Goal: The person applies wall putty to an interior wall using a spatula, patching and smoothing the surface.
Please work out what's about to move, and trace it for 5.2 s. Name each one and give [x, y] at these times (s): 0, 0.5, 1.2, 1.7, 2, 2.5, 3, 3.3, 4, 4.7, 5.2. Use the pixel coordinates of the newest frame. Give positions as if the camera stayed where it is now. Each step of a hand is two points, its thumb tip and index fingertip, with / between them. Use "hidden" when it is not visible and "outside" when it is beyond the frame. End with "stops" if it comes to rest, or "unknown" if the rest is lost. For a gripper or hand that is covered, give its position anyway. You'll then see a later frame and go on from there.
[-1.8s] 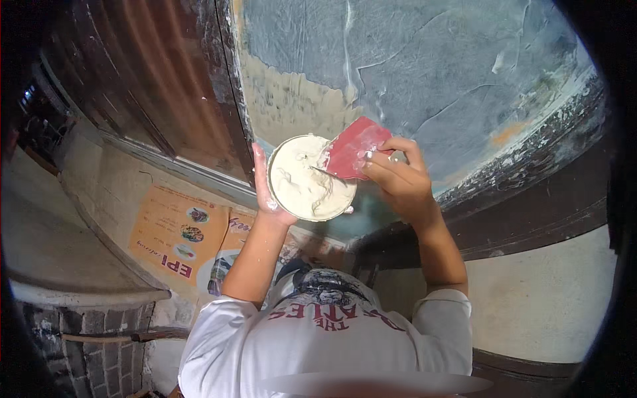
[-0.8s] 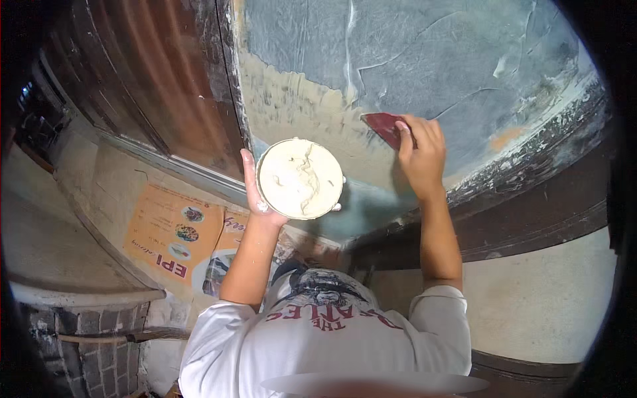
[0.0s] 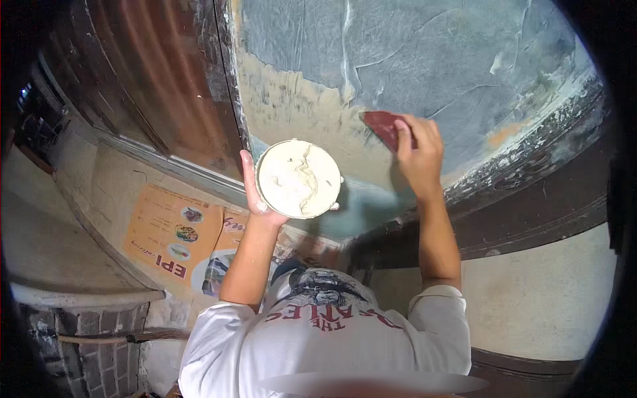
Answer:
round tub of putty: [299, 179] [298, 179] [298, 180] [298, 181] [295, 182] [297, 183] [297, 180] [289, 174] [290, 169] [287, 170] [282, 166]
red plastic putty spatula: [385, 127] [382, 135] [392, 125] [382, 138] [395, 128] [382, 134] [382, 141] [352, 150] [332, 138] [399, 130] [394, 135]
right hand: [400, 125]/[400, 118] [397, 130]/[396, 124] [406, 124]/[406, 118] [396, 135]/[396, 131] [407, 129]/[409, 124] [398, 133]/[399, 128] [408, 148]/[403, 138] [374, 177]/[366, 168] [355, 164]/[346, 153] [419, 130]/[418, 121] [414, 130]/[415, 124]

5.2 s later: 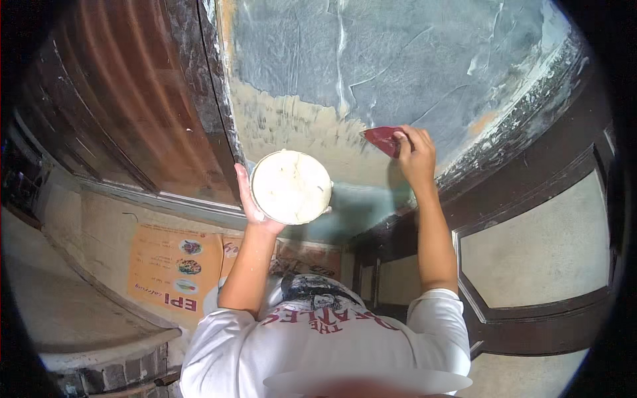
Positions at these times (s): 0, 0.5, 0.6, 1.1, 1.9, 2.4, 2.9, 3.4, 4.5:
red plastic putty spatula: [385, 139] [391, 132] [392, 132] [388, 141] [346, 162] [333, 169] [383, 142] [396, 135] [393, 137]
left hand: [234, 166]/[285, 152] [234, 165]/[286, 152] [232, 166]/[285, 152] [232, 167]/[284, 154] [224, 169]/[280, 152] [227, 170]/[284, 154] [226, 175]/[281, 160] [227, 173]/[280, 158] [224, 174]/[273, 157]
right hand: [403, 132]/[402, 126] [409, 127]/[409, 121] [409, 130]/[408, 123] [406, 136]/[406, 131] [359, 188]/[349, 178] [346, 197]/[339, 186] [404, 147]/[399, 140] [412, 132]/[411, 126] [407, 132]/[407, 125]

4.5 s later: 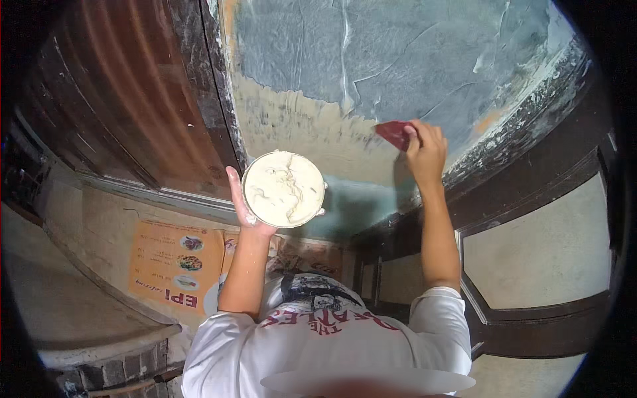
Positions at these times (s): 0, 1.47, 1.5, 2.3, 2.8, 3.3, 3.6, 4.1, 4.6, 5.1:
round tub of putty: [284, 189] [280, 189] [281, 189] [315, 186] [313, 189] [312, 194] [310, 193] [309, 192] [307, 195] [307, 197]
red plastic putty spatula: [396, 133] [331, 167] [332, 168] [360, 163] [404, 138] [398, 136] [398, 137] [398, 136] [409, 130] [396, 141]
left hand: [225, 170]/[274, 154] [216, 169]/[274, 149] [218, 169]/[275, 150] [255, 159]/[314, 146] [253, 168]/[306, 152] [253, 177]/[301, 159] [250, 178]/[301, 158] [249, 179]/[297, 158] [248, 183]/[298, 162] [248, 185]/[296, 163]
right hand: [410, 128]/[410, 122] [348, 196]/[338, 186] [349, 195]/[339, 185] [374, 186]/[368, 176] [417, 134]/[418, 128] [411, 132]/[411, 125] [411, 132]/[411, 126] [412, 130]/[412, 125] [424, 127]/[423, 122] [413, 134]/[412, 128]

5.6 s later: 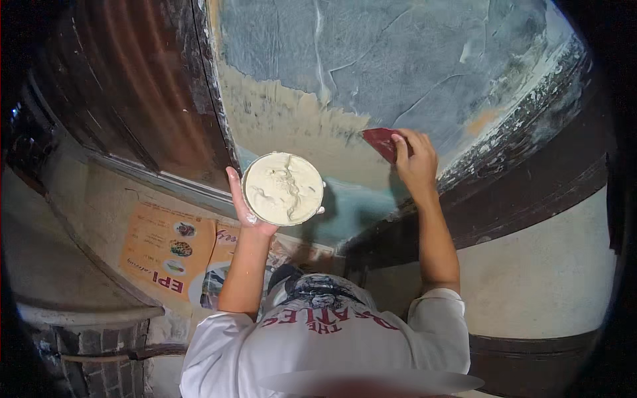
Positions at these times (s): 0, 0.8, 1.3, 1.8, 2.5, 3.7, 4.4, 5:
round tub of putty: [283, 189] [281, 188] [245, 197] [230, 180] [245, 172] [247, 176] stops
red plastic putty spatula: [383, 141] [342, 171] [312, 183] [287, 170] [302, 181] [271, 145] [267, 141] [268, 139]
left hand: [226, 170]/[275, 155] [224, 171]/[275, 154] [193, 186]/[235, 164] [183, 166]/[223, 152] [201, 152]/[243, 144] [201, 148]/[248, 146] stops
right hand: [400, 134]/[401, 129] [355, 140]/[351, 141] [316, 156]/[311, 159] [299, 151]/[293, 154] [309, 169]/[307, 164] [284, 161]/[265, 153] [278, 168]/[264, 158] [282, 164]/[267, 153]

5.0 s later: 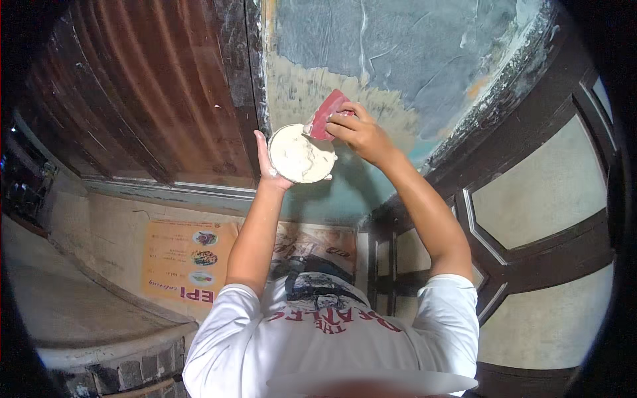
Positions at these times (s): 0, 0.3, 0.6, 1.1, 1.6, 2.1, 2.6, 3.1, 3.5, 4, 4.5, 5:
round tub of putty: [301, 153] [297, 150] [301, 149] [292, 154] [253, 163] [248, 162] [248, 161] [252, 159] [250, 151] [251, 126] [278, 120] [294, 120]
red plastic putty spatula: [326, 115] [325, 119] [324, 116] [331, 78] [287, 41] [283, 46] [288, 37] [293, 27] [288, 27] [289, 74] [308, 73] [321, 72]
left hand: [253, 130]/[304, 125] [250, 128]/[299, 124] [253, 126]/[302, 120] [244, 138]/[288, 129] [204, 156]/[245, 137] [200, 156]/[238, 137] [198, 156]/[237, 136] [199, 154]/[242, 130] [195, 150]/[242, 122] [186, 126]/[234, 94] [210, 112]/[267, 86] [228, 108]/[285, 85]
right hand: [340, 135]/[328, 127] [339, 137]/[326, 131] [342, 131]/[329, 124] [342, 72]/[340, 63] [294, 35]/[293, 27] [293, 36]/[288, 29] [299, 28]/[296, 22] [303, 22]/[300, 16] [298, 23]/[294, 16] [318, 83]/[295, 79] [332, 90]/[314, 83] [345, 86]/[331, 80]

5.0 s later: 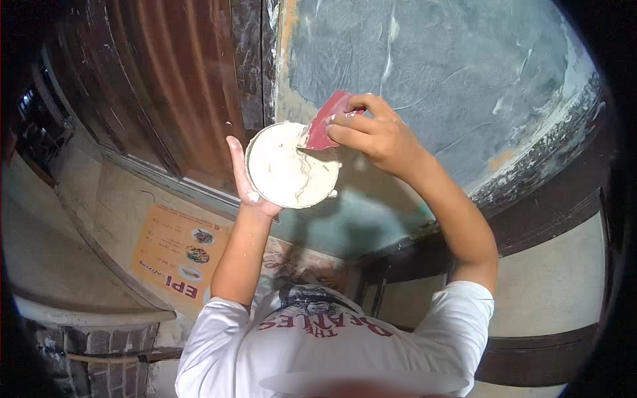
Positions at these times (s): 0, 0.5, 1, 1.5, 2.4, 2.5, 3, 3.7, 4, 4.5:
round tub of putty: [292, 165] [295, 163] [267, 158] [254, 155] [254, 155] [253, 154] [257, 154] [253, 156] stops
red plastic putty spatula: [326, 121] [319, 120] [318, 80] [317, 75] [319, 79] [322, 84] [323, 88] [324, 83] [330, 71] [322, 81]
left hand: [227, 139]/[290, 126] [236, 132]/[298, 123] [215, 130]/[272, 121] [204, 131]/[255, 120] [208, 129]/[256, 121] [207, 129]/[257, 120] [211, 129]/[263, 122] [207, 133]/[254, 124] stops
right hand: [349, 141]/[334, 133] [342, 139]/[326, 128] [339, 80]/[324, 62] [335, 73]/[326, 57] [335, 74]/[331, 61] [338, 77]/[334, 64] [342, 81]/[335, 68] [342, 76]/[337, 64] [347, 66]/[341, 54] [339, 74]/[334, 59]

